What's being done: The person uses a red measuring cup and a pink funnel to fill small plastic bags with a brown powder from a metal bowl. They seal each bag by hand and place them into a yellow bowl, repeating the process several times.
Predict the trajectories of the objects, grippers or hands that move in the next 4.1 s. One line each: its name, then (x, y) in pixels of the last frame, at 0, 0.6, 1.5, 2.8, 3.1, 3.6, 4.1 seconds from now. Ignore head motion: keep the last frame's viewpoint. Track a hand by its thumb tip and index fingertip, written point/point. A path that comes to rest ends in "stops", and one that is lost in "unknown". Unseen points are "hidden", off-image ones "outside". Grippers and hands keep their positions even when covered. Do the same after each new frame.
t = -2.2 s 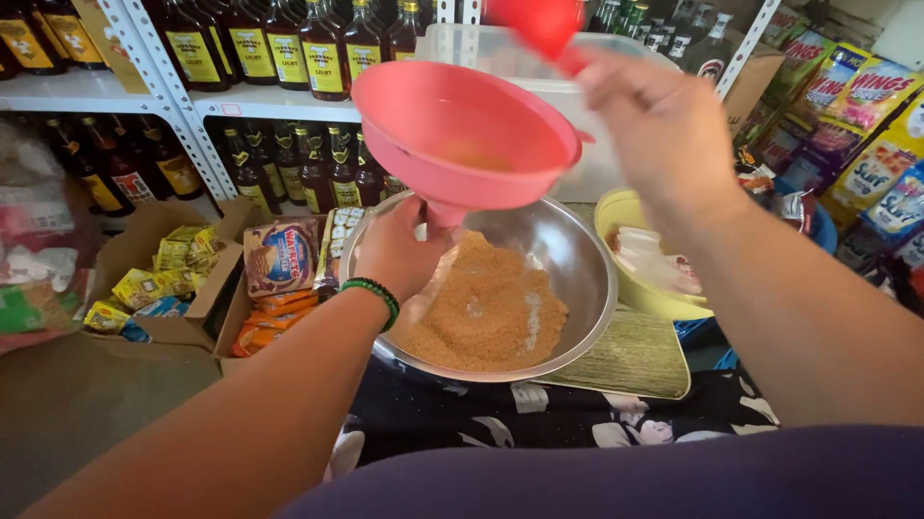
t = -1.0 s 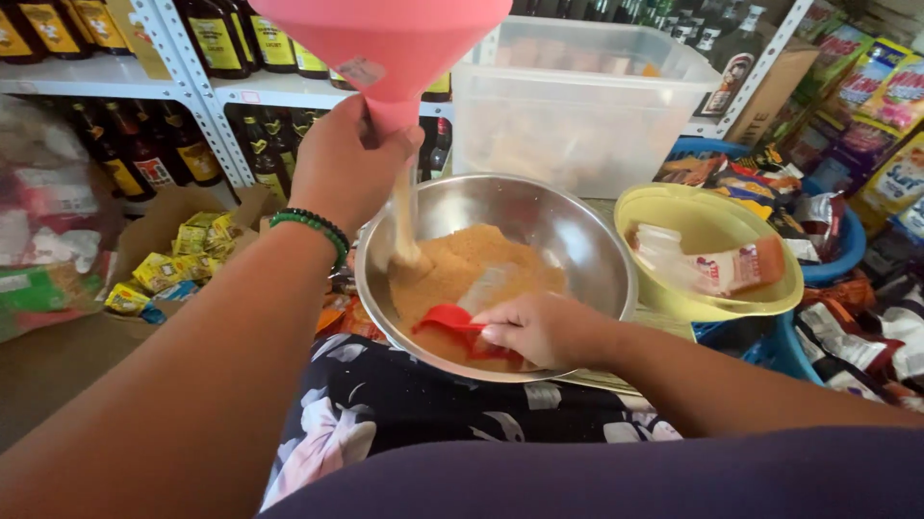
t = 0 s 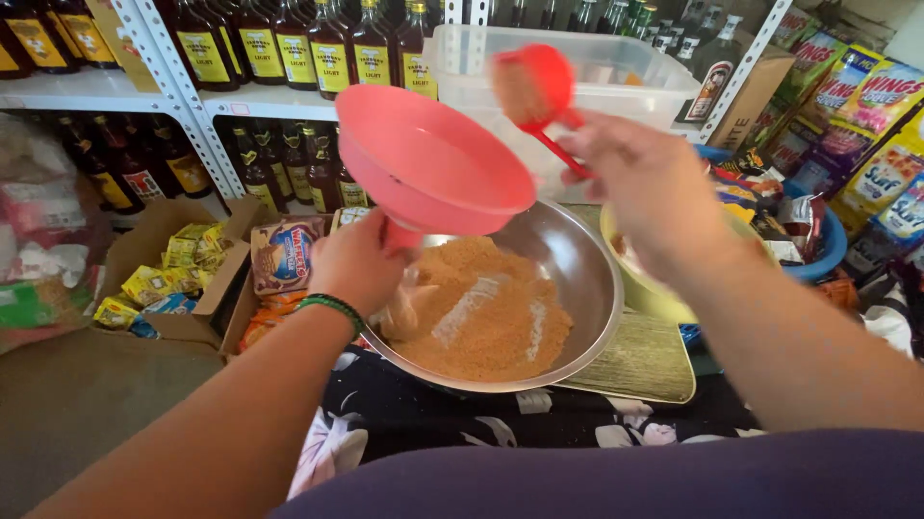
pink plastic funnel: (430, 170) (442, 42) (391, 62) (472, 264) stops
red measuring cup: (537, 91) (536, 229) (508, 311) (584, 296) stops
small clear plastic bag: (404, 300) (447, 231) (424, 252) (433, 295) (538, 283) (538, 302) (510, 239)
left hand: (410, 252)/(395, 227) (461, 148)/(449, 132) (423, 152)/(429, 156) (500, 185)/(496, 178) (522, 170)/(527, 179) (553, 217)/(573, 238) (456, 198)/(481, 195)
right hand: (582, 146)/(563, 132) (566, 244)/(572, 250) (533, 316)/(530, 314) (537, 254)/(538, 211) (522, 184)/(504, 202) (589, 150)/(544, 188) (556, 273)/(537, 234)

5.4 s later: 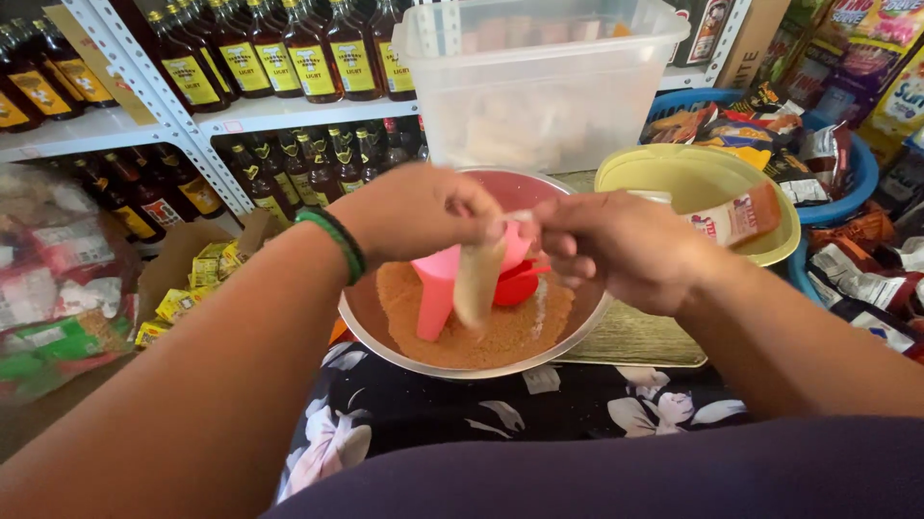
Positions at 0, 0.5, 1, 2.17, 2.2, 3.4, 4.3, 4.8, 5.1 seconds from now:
small clear plastic bag: (479, 277) (499, 305) (489, 259) (506, 281) (506, 281) (512, 310) outside hidden hidden
left hand: (493, 238)/(500, 240) (487, 209)/(503, 212) (474, 177)/(491, 185) (505, 270)/(503, 267) (505, 271)/(502, 268) (516, 251)/(536, 265) (461, 172)/(466, 161) (556, 244)/(563, 235) (593, 338)/(585, 299)
right hand: (536, 212)/(514, 229) (506, 229)/(496, 223) (499, 187)/(494, 159) (519, 264)/(514, 272) (517, 264)/(514, 273) (538, 200)/(538, 201) (587, 29)/(555, 50) (614, 217)/(609, 226) (652, 255)/(659, 249)

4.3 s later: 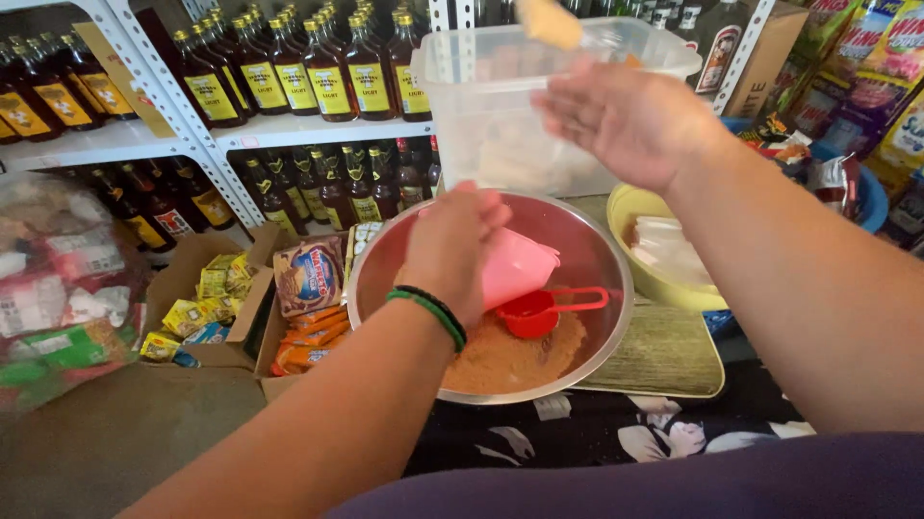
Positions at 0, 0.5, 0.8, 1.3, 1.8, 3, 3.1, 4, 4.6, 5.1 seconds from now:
pink plastic funnel: (508, 264) (508, 264) (508, 264) (508, 264) (508, 264) (508, 264) (508, 264) (538, 120) (530, 150) (503, 163)
small clear plastic bag: hidden hidden hidden (653, 225) (566, 214) (491, 304) (475, 282) (412, 293) (412, 307) (430, 325)
left hand: (473, 197)/(477, 185) (565, 271)/(572, 261) (601, 366)/(592, 325) (622, 263)/(596, 250) (527, 217)/(519, 232) (412, 222)/(427, 220) (411, 218)/(422, 223) (391, 229)/(427, 259) (377, 219)/(427, 254) (440, 248)/(462, 275)
right hand: (600, 63)/(568, 80) (621, 241)/(616, 249) (659, 278)/(666, 272) (652, 187)/(644, 196) (616, 176)/(610, 187) (486, 221)/(491, 221) (480, 221)/(490, 185) (630, 101)/(593, 114) (621, 126)/(583, 137) (601, 143)/(569, 160)

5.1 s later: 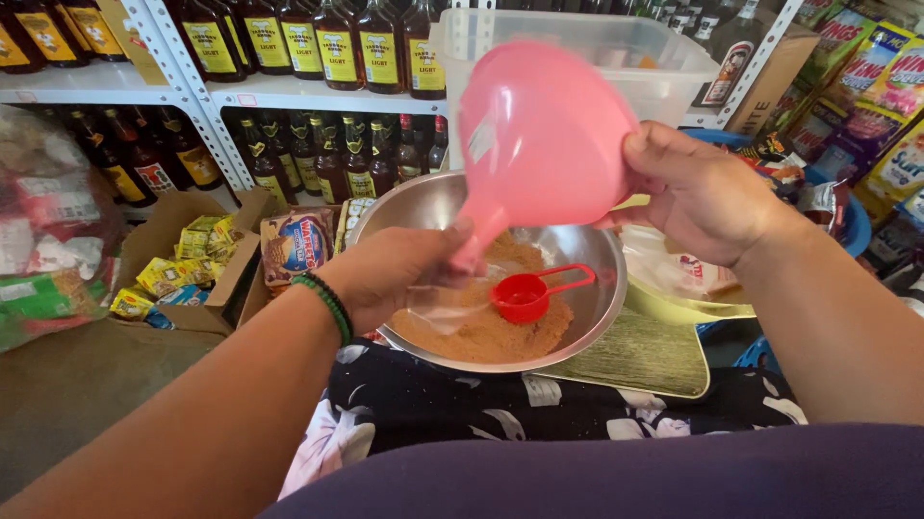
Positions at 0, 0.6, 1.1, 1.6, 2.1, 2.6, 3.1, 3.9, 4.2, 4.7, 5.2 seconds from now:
pink plastic funnel: (537, 144) (431, 138) (400, 149) (427, 128) (420, 104) (423, 97) (390, 86) (392, 92) (340, 119) (376, 135) (440, 101)
red measuring cup: (527, 296) (519, 298) (506, 303) (466, 226) (442, 220) (447, 278) (512, 297) (412, 278) (460, 264) (533, 155) (462, 21)
small clear plastic bag: (445, 300) (401, 302) (407, 301) (421, 291) (400, 296) (387, 290) (391, 287) (372, 291) (365, 292) (418, 281) (421, 294)
left hand: (463, 224)/(480, 255) (406, 218)/(384, 226) (396, 224)/(381, 237) (410, 214)/(392, 196) (401, 204)/(379, 169) (394, 193)/(376, 157) (387, 186)/(368, 190) (393, 190)/(373, 213) (358, 198)/(363, 231) (370, 217)/(337, 193) (436, 207)/(408, 183)
right hand: (633, 134)/(597, 150) (565, 287)/(568, 273) (541, 294)/(541, 290) (491, 241)/(477, 234) (481, 260)/(465, 236) (514, 295)/(483, 283) (536, 326)/(521, 310) (467, 263)/(444, 271) (521, 247)/(511, 257) (611, 148)/(580, 156) (535, 71)/(519, 37)

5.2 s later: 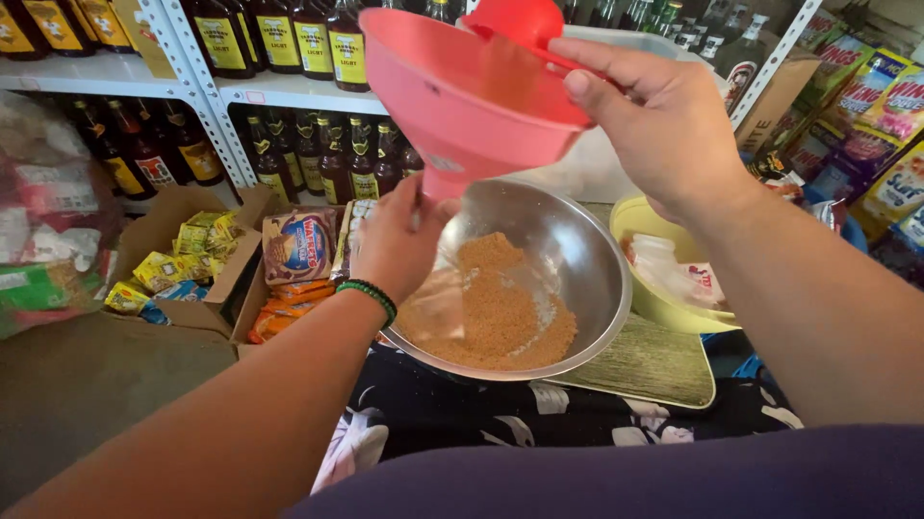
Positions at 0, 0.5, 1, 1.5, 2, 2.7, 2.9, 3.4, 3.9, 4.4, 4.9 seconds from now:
pink plastic funnel: (466, 104) (436, 82) (391, 37) (362, 94) (398, 141) (366, 84) (350, 135) (429, 139) (431, 43) (465, 45) (467, 51)
red measuring cup: (517, 26) (608, 64) (465, 303) (491, 265) (556, 286) (460, 307) (505, 255) (508, 58) (559, 129) (538, 292) (533, 292)
small clear plastic bag: (436, 296) (448, 254) (409, 223) (388, 288) (414, 293) (406, 277) (396, 286) (413, 263) (433, 237) (450, 241) (448, 239)
left hand: (456, 209)/(428, 184) (460, 193)/(443, 171) (429, 115)/(407, 100) (405, 200)/(384, 179) (410, 226)/(383, 204) (402, 195)/(368, 178) (390, 221)/(359, 210) (435, 230)/(407, 206) (455, 128)/(433, 129) (473, 147)/(465, 154) (477, 152)/(469, 153)
right hand: (569, 79)/(555, 45) (655, 104)/(646, 96) (514, 304)/(494, 296) (548, 266)/(526, 257) (589, 296)/(570, 292) (520, 291)/(495, 298) (570, 240)/(547, 248) (567, 94)/(545, 57) (593, 171)/(575, 131) (568, 292)/(544, 277) (564, 292)/(536, 276)

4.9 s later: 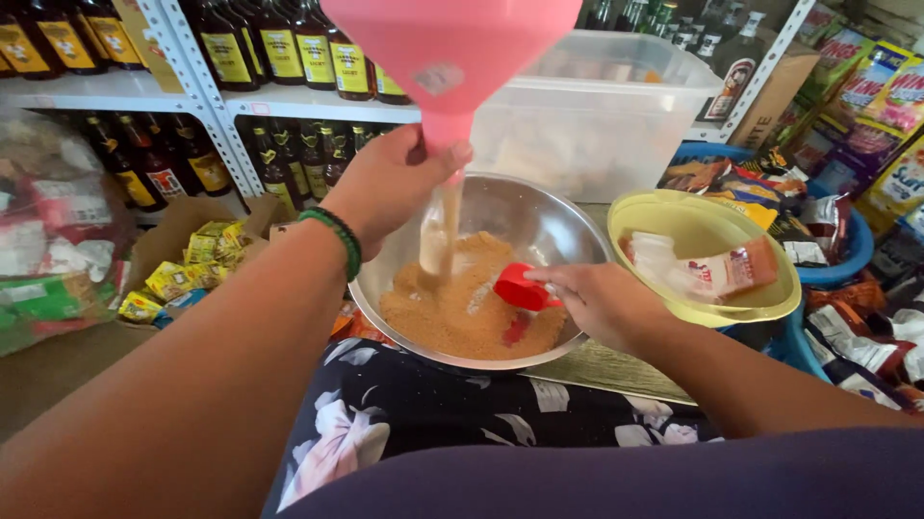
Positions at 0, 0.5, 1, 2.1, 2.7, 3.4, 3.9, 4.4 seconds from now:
pink plastic funnel: (450, 50) (458, 61) (516, 81) (453, 274) stops
small clear plastic bag: (439, 238) (442, 255) (433, 263) (515, 255) (469, 219) (495, 222) (459, 311) (709, 183)
left hand: (464, 150)/(458, 152) (459, 163)/(457, 166) (452, 198)/(443, 185) (519, 151)/(542, 176) (417, 172)/(426, 162) (443, 139)/(460, 139) (539, 236)/(539, 258) (562, 159)/(591, 165)
right hand: (558, 288)/(530, 273) (552, 294)/(526, 274) (563, 131)/(582, 99) (524, 133)/(488, 152) (519, 257)/(519, 190) (546, 245)/(511, 248) (569, 244)/(550, 246) (572, 209)/(554, 216)

